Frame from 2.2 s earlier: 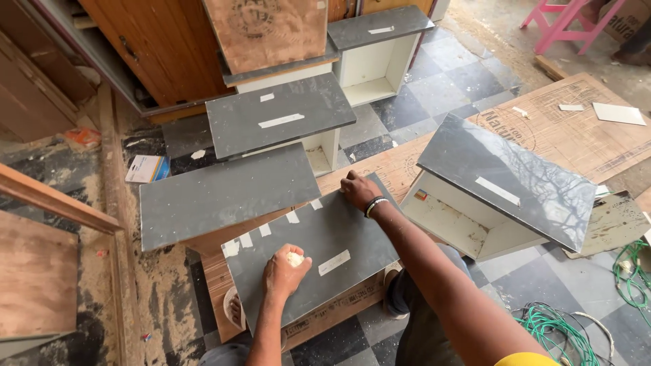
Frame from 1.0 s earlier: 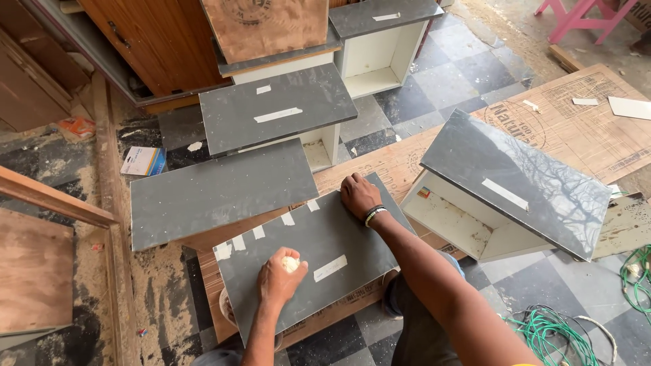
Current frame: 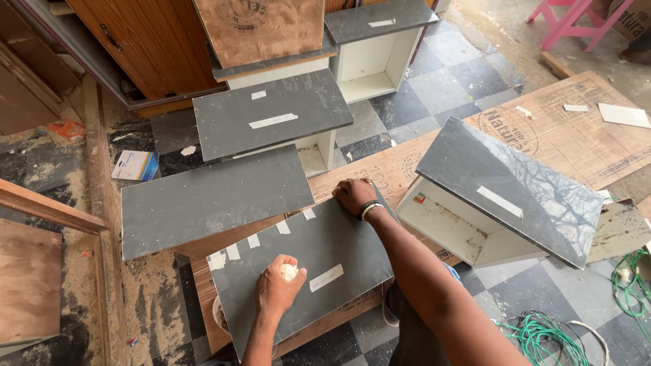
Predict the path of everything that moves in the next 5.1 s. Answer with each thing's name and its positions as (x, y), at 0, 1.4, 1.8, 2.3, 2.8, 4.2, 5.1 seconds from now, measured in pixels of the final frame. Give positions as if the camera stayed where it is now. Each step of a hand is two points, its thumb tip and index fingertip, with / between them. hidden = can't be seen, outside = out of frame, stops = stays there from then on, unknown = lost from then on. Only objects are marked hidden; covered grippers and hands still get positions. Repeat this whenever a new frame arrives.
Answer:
crumpled ball of masking tape: (289, 271) (289, 268) (288, 267) (283, 257) (286, 262) (301, 278) (295, 275)
short strip of masking tape: (335, 191) (340, 188) (324, 196) (298, 210) (292, 244) hidden hidden
left hand: (305, 270)/(293, 263) (304, 267)/(293, 262) (304, 264)/(292, 259) (286, 244)/(285, 239) (248, 248)/(278, 230) (280, 277)/(303, 247) (283, 265)/(308, 268)
right hand: (334, 191)/(338, 193) (339, 188)/(342, 184) (343, 185)/(340, 188) (288, 211)/(282, 205) (292, 293)/(290, 249) (303, 260)/(295, 250) (289, 282)/(281, 257)

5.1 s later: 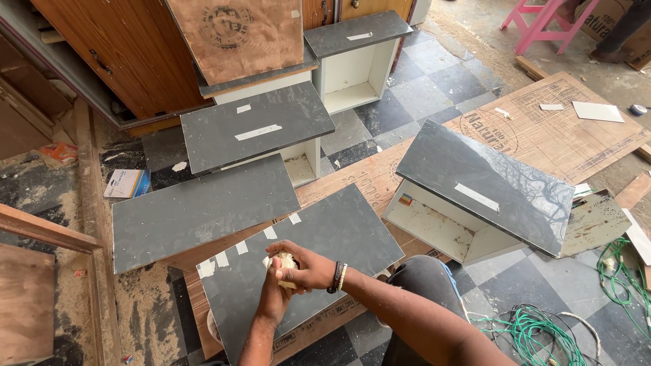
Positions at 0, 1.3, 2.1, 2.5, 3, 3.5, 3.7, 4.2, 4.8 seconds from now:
crumpled ball of masking tape: (285, 268) (281, 276) (331, 262) (331, 259) (335, 261) (332, 264) (328, 263) (327, 267) (325, 270)
left hand: (272, 260)/(297, 263) (272, 252)/(285, 246) (246, 277)/(226, 258) (236, 269)/(232, 279) (225, 263)/(219, 260) (222, 258)/(221, 260) (212, 253)/(212, 258) (216, 262)/(216, 263) (213, 262)/(214, 264)
right hand: (278, 273)/(270, 252) (280, 313)/(255, 256) (325, 246)/(324, 254) (324, 247)/(322, 248) (326, 248)/(327, 253) (320, 250)/(324, 251) (317, 250)/(322, 249) (313, 255)/(317, 253) (312, 261)/(315, 258)

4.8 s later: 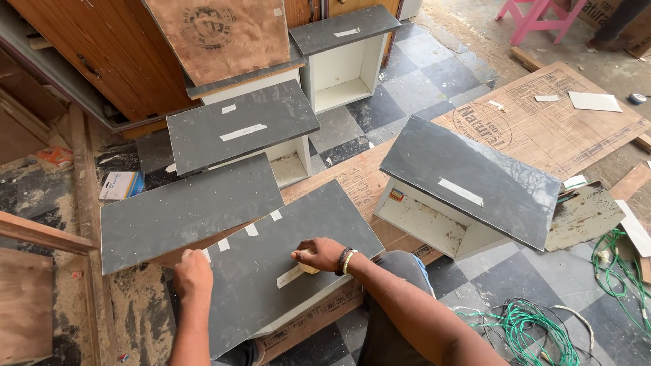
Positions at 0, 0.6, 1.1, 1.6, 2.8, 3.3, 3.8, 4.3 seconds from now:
crumpled ball of masking tape: (308, 265) (314, 266) (312, 266) (318, 264) (291, 273) (296, 267) stops
left hand: (201, 260)/(202, 262) (202, 256)/(200, 257) (201, 254)/(199, 252) (206, 251)/(203, 254) (284, 261)/(273, 256) (240, 261)/(221, 248) (204, 260)/(201, 256) (201, 265)/(197, 265)
right hand: (294, 256)/(299, 254) (301, 259)/(304, 255) (298, 254)/(303, 252) (303, 249)/(309, 250) (282, 283)/(272, 253) (285, 269)/(289, 261) stops

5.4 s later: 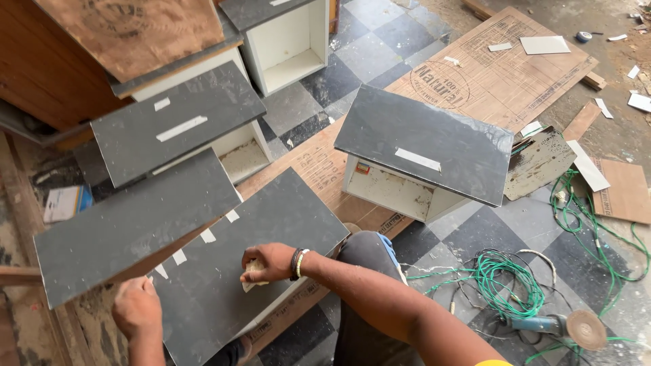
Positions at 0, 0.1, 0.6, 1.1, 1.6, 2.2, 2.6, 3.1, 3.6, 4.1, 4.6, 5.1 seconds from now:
left hand: (147, 280)/(145, 282) (149, 279)/(146, 280) (139, 282)/(142, 283) (156, 280)/(151, 279) (147, 279)/(150, 279) (153, 286)/(139, 286) (149, 282)/(147, 286) (155, 287)/(145, 289) (148, 282)/(141, 292) (139, 285)/(140, 290) (143, 284)/(140, 285) (132, 281)/(132, 284)
right hand: (242, 281)/(247, 266) (241, 278)/(246, 264) (240, 274)/(241, 263) (244, 258)/(250, 254) (244, 259)/(247, 254) (238, 266)/(248, 258) stops

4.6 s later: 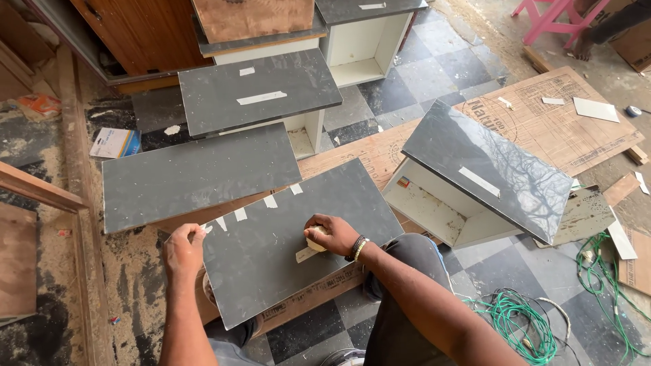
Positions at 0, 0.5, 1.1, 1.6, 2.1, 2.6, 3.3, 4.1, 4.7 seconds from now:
crumpled ball of masking tape: (316, 239) (314, 237) (316, 235) (317, 237) (321, 249) (335, 225) (333, 230) (329, 232) (317, 247)
short strip of masking tape: (206, 229) (199, 228) (193, 228) (192, 229) (211, 224) (208, 227) (209, 224) (259, 231) (302, 237)
left hand: (202, 233)/(199, 232) (193, 227)/(190, 230) (185, 226)/(181, 231) (178, 229)/(180, 230) (305, 236)/(276, 197) (229, 230)/(214, 216) (207, 222)/(203, 223) (204, 226)/(208, 228) (304, 241)/(285, 210)
right hand: (304, 232)/(308, 231) (304, 233)/(307, 231) (303, 235)/(308, 232) (305, 234)/(308, 229) (312, 253)/(297, 215) (330, 205)/(329, 213) (322, 221)/(325, 220) (321, 226)/(322, 224) (306, 251)/(292, 219)

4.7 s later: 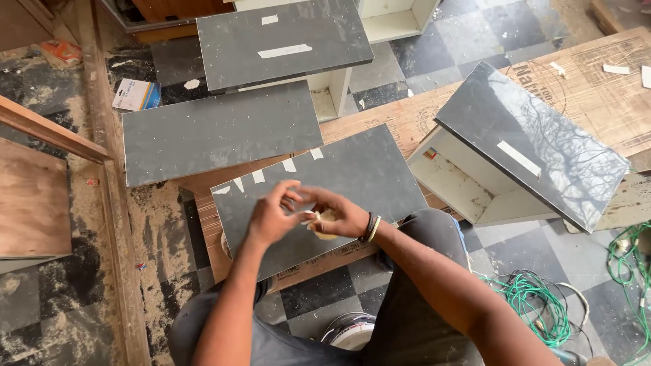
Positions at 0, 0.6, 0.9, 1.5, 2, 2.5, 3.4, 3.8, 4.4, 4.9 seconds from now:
crumpled ball of masking tape: (324, 224) (341, 210) (342, 209) (342, 209) (342, 206) (342, 207) (335, 221) (343, 210) (357, 201) (371, 200)
short strip of masking tape: (221, 190) (225, 193) (227, 194) hidden hidden hidden (313, 199) hidden hidden hidden
left hand: (311, 215)/(293, 182) (244, 197)/(230, 184) (233, 195)/(226, 193) (225, 192)/(225, 194) (220, 188)/(219, 190) (225, 192)/(221, 194) (302, 198)/(293, 188) (296, 197)/(284, 187) (251, 169)/(253, 165) (260, 181)/(257, 180)
right hand: (312, 227)/(299, 193) (327, 204)/(329, 193) (327, 204)/(329, 192) (327, 202)/(329, 192) (329, 200)/(329, 191) (328, 200)/(331, 190) (321, 223)/(309, 190) (328, 206)/(328, 203) (345, 192)/(345, 190) (357, 185)/(360, 184)

